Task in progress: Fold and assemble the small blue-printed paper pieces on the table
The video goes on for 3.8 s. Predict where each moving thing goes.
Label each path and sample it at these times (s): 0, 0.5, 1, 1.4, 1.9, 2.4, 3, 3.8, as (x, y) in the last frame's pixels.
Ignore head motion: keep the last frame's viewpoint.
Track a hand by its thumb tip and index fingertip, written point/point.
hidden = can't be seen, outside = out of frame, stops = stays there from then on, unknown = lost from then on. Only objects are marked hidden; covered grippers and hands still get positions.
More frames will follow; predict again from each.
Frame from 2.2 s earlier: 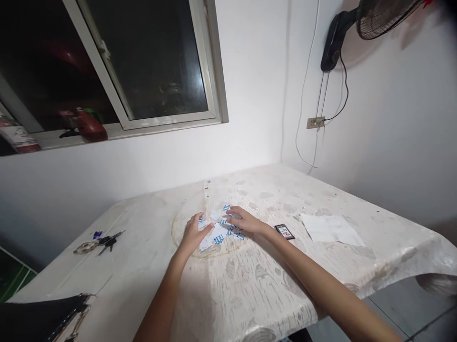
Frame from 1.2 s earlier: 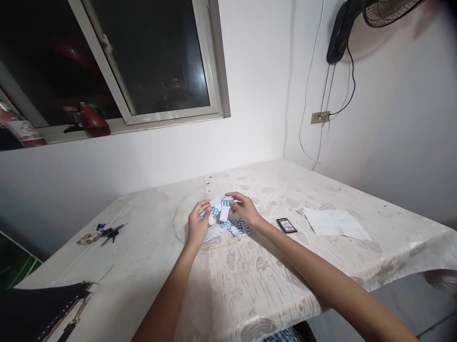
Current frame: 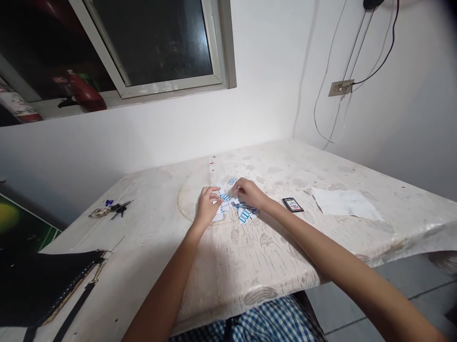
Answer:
black sauce packet with white label: (292, 204) (292, 204) (290, 204) (279, 201) (272, 241) (273, 256) (299, 203) (296, 200)
left hand: (222, 199)/(221, 190) (218, 197)/(219, 192) (237, 202)/(240, 202) (232, 202)/(231, 201) stops
right hand: (238, 192)/(233, 193) (239, 191)/(235, 186) (293, 204)/(283, 196) (281, 203)/(270, 186) (270, 245)/(260, 224) (277, 265)/(262, 248) (295, 195)/(291, 193) (296, 194)/(289, 187)

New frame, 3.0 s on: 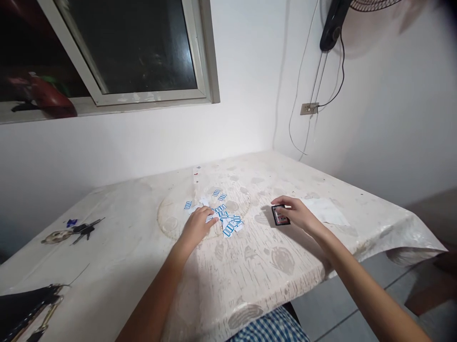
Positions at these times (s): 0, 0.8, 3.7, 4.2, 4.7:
black sauce packet with white label: (281, 215) (278, 212) (269, 218) stops

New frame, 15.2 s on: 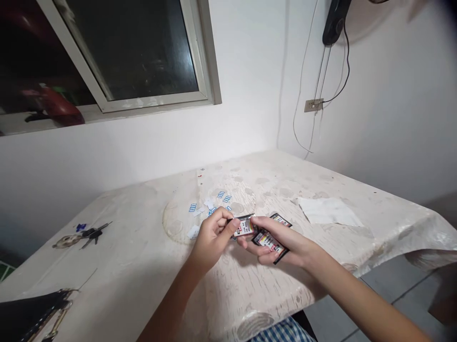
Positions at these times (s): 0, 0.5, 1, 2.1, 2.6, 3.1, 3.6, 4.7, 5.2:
black sauce packet with white label: (243, 226) (252, 225) (256, 239) (270, 300) (258, 291) (256, 258) (272, 234) (288, 237) (270, 229)
silver-backed packet of red sauce: (271, 243) (278, 225) (284, 249) (297, 326) (285, 276) (279, 248) (289, 229) hidden hidden
left hand: (240, 221)/(233, 229) (251, 233)/(254, 244) (249, 234)/(244, 240) (251, 278)/(249, 274) (244, 271)/(235, 273) (249, 245)/(242, 243) (264, 225)/(265, 219) (286, 234)/(285, 245) (264, 212)/(271, 219)
right hand: (247, 219)/(244, 236) (257, 220)/(263, 233) (258, 252)/(269, 240) (268, 339)/(278, 309) (290, 274)/(288, 258) (283, 254)/(288, 244) (296, 236)/(292, 211) (290, 228)/(278, 212) unknown

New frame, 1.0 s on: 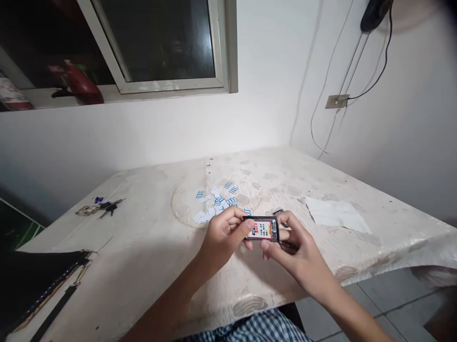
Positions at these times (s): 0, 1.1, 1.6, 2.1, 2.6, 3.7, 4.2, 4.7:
black sauce packet with white label: (261, 229) (269, 284) (258, 275) (258, 247) (275, 227) (291, 232) (274, 222) (273, 221)
silver-backed packet of red sauce: (287, 241) (292, 309) (284, 266) (282, 241) (294, 224) hidden hidden hidden
left hand: (254, 223)/(249, 229) (253, 263)/(251, 259) (247, 255)/(238, 256) (252, 234)/(246, 231) (268, 218)/(269, 213) (290, 228)/(287, 238) (269, 206)/(276, 213) (263, 203)/(268, 209)
right hand: (261, 241)/(273, 231) (264, 315)/(275, 293) (289, 265)/(290, 250) (285, 246)/(291, 238) (300, 231)/(299, 207) (295, 223)/(284, 207) unknown

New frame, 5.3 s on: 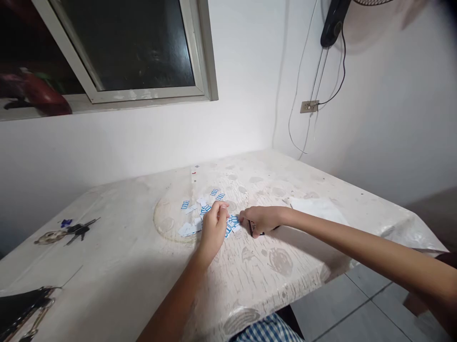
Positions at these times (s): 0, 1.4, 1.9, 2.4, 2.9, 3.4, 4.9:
pile of blue-printed paper pieces: (207, 218) (207, 218) (207, 218) (207, 218) (217, 217) (217, 217) (213, 222)
black sauce packet with white label: (254, 228) (215, 190) (221, 192) (261, 218) (263, 228) (263, 228) hidden
left hand: (225, 206)/(230, 208) (217, 196)/(213, 187) (222, 199)/(219, 192) (183, 188)/(194, 189) (219, 222)/(216, 211) (222, 224)/(219, 204) (215, 216)/(211, 199)
right hand: (256, 236)/(241, 226) (226, 195)/(222, 188) (223, 200)/(223, 186) (264, 218)/(260, 215) (233, 235)/(223, 218) (228, 224)/(224, 220) (221, 212)/(215, 213)

